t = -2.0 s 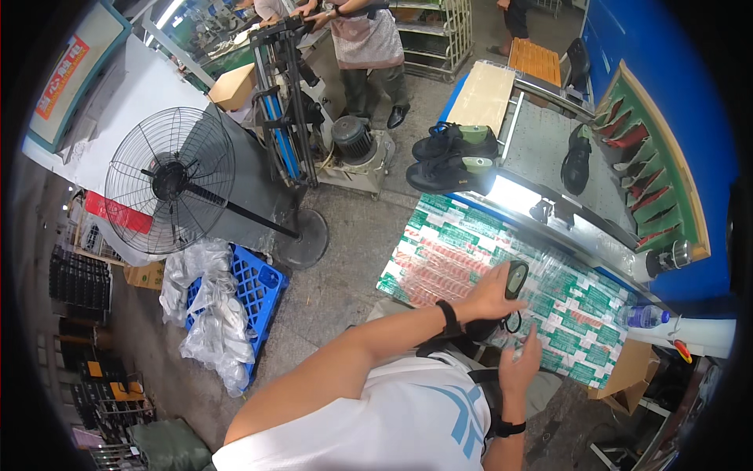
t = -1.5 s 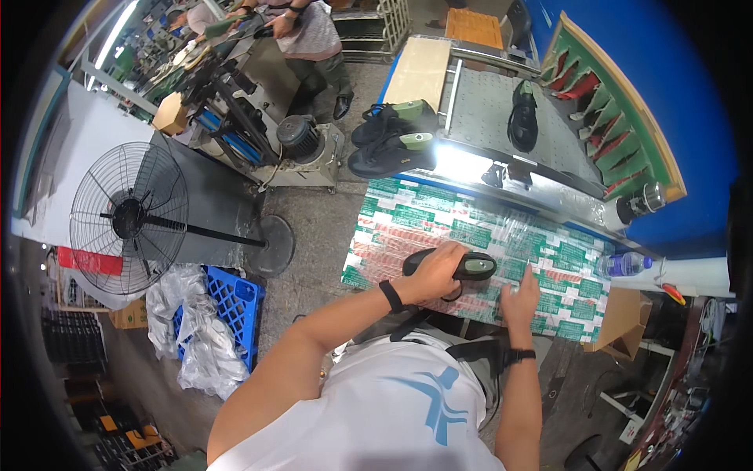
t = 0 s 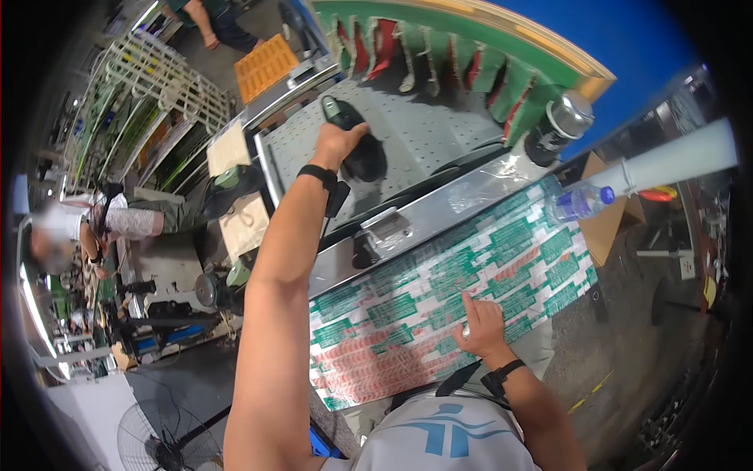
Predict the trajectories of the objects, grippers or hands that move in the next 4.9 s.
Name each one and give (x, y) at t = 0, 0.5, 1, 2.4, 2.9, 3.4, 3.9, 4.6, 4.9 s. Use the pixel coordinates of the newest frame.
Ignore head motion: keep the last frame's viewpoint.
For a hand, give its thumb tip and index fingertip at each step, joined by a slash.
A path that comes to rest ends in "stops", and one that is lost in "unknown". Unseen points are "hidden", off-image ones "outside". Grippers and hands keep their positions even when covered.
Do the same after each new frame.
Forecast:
black shoe with green last: (356, 139) (370, 259) (416, 344) stops
small metal lace hook tool: (466, 330) (464, 328) (482, 314) (415, 403) (441, 375) (472, 409) (438, 385) (443, 387) (455, 387)
left hand: (361, 130)/(343, 135) (366, 246)/(356, 226) (408, 349)/(393, 334) (421, 317)/(409, 281) (428, 302)/(405, 274) (421, 302)/(405, 278) stops
right hand: (464, 322)/(467, 292) (461, 321)/(465, 291) (469, 318)/(477, 286) (416, 414)/(404, 382) (435, 375)/(431, 343) (466, 411)/(459, 379) (431, 387)/(421, 356) (440, 386)/(432, 356) (448, 390)/(443, 355)

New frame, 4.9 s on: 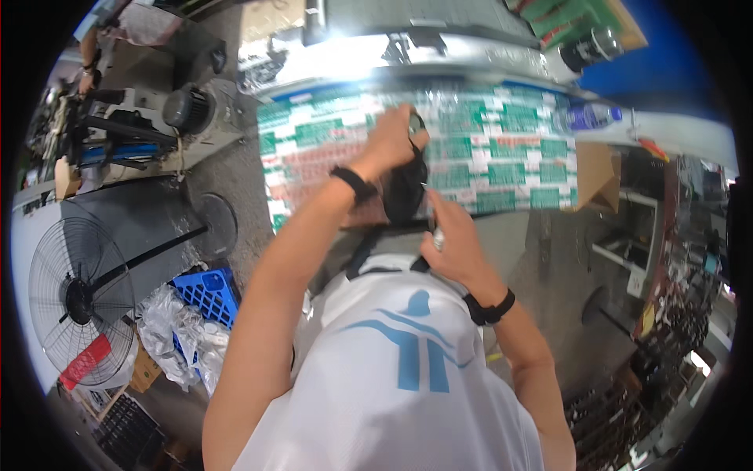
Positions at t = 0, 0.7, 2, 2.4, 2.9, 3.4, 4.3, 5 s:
black shoe with green last: (406, 177) (286, 5) (180, 37) stops
small metal lace hook tool: (437, 232) (465, 172) (467, 162) stops
left hand: (424, 136)/(410, 117) (339, 84)/(331, 60) (355, 158)/(344, 133) stops
right hand: (426, 235)/(435, 189) (459, 169)/(477, 136) (464, 157)/(480, 125) stops

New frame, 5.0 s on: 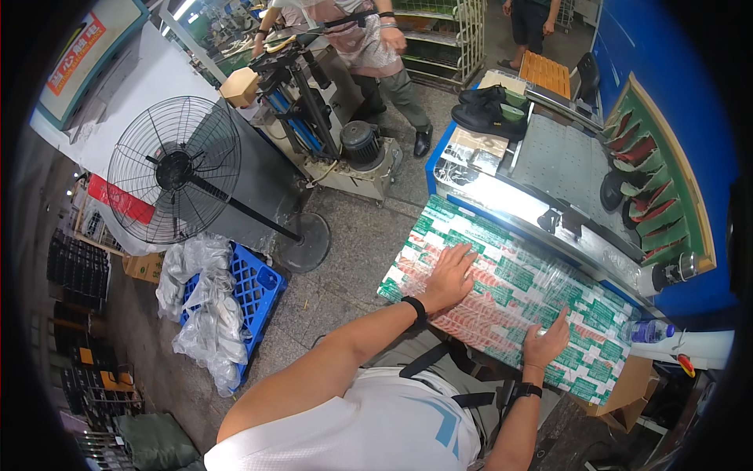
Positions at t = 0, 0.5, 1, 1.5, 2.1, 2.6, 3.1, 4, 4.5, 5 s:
black shoe with green last: (614, 190) (614, 190) (614, 190) (614, 190) (599, 175) (576, 205) (496, 305) (493, 295) (479, 308) (482, 309)
small metal lace hook tool: (542, 331) (543, 330) (542, 334) (545, 330) (543, 331) (542, 331) (552, 331) (466, 325) (484, 342) (484, 391)
left hand: (470, 277)/(475, 254) (471, 276)/(474, 253) (469, 276)/(475, 255) (557, 213)/(566, 197) (599, 181)/(585, 166) (553, 206)/(541, 194) (483, 308)/(475, 252) (516, 284)/(526, 271) (528, 277)/(527, 268) (529, 272)/(524, 269)
right hand: (542, 326)/(569, 307) (542, 326)/(569, 306) (539, 328)/(567, 309) (544, 326)/(572, 307) (541, 327)/(566, 308) (541, 326)/(567, 306) (545, 325)/(571, 306) (455, 325)/(474, 298) (479, 339)/(506, 312) (469, 390)/(491, 357)

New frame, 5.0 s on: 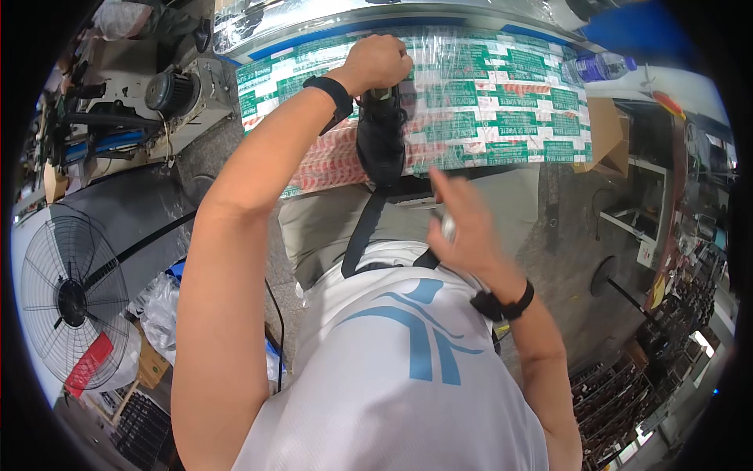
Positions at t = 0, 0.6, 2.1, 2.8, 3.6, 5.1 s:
black shoe with green last: (381, 132) (381, 132) (389, 135) (388, 132) (353, 122) outside
black shoe with green last: outside outside outside outside outside (348, 45)
small metal lace hook tool: (447, 221) (432, 225) (422, 183) (411, 204) (462, 118) (453, 110)
left hand: (406, 60)/(399, 61) (399, 67)/(400, 66) (404, 73)/(405, 73) (402, 70)/(402, 71) (352, 123)/(331, 113) (347, 65)/(313, 45)
right hand: (429, 231)/(426, 179) (421, 227)/(421, 173) (410, 185)/(420, 132) (410, 201)/(411, 148) (454, 110)/(476, 74) (445, 107)/(464, 71)

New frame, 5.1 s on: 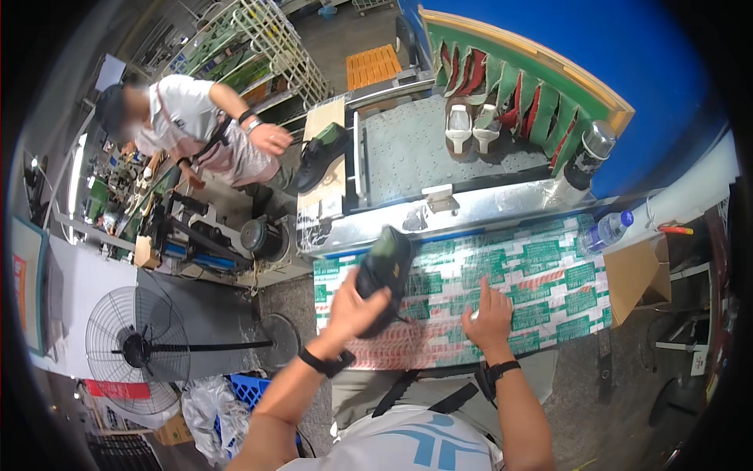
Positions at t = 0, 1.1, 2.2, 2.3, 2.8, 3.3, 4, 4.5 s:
black shoe with green last: (382, 280) (412, 334) (416, 337) stops
small metal lace hook tool: (475, 313) (417, 372) (423, 378) (421, 375) (437, 406) (415, 378) (421, 380) (427, 386)
left hand: (386, 289)/(365, 265) (372, 326)/(377, 318) (431, 291)/(428, 279) (432, 295)/(430, 282) (427, 297)/(433, 289) stops
right hand: (471, 310)/(485, 277) (412, 372)/(410, 336) (410, 383)/(413, 346) (416, 375)/(418, 338) (430, 409)/(431, 371) (405, 385)/(407, 348) (408, 384)/(410, 349) (420, 387)/(420, 351)

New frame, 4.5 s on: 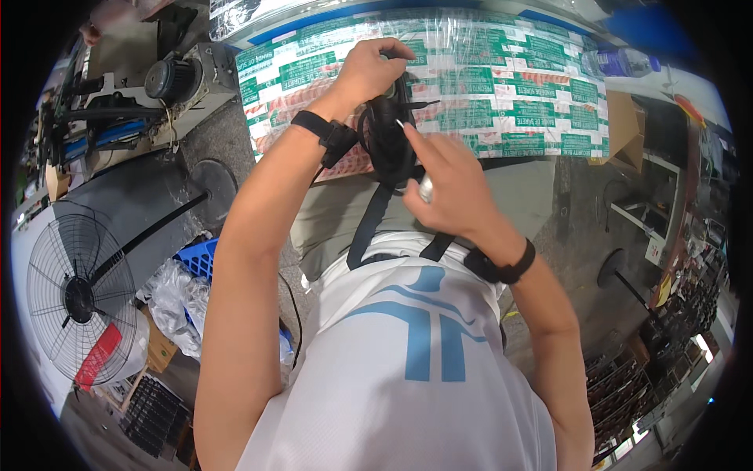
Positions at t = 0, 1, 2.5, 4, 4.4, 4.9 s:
black shoe with green last: (389, 127) (354, 113) outside stops
small metal lace hook tool: (425, 184) (475, 110) (482, 102) stops
left hand: (402, 64)/(409, 60) (360, 118)/(326, 76) unknown
right hand: (414, 187)/(410, 132) (469, 106)/(492, 68) (476, 98)/(495, 61) stops

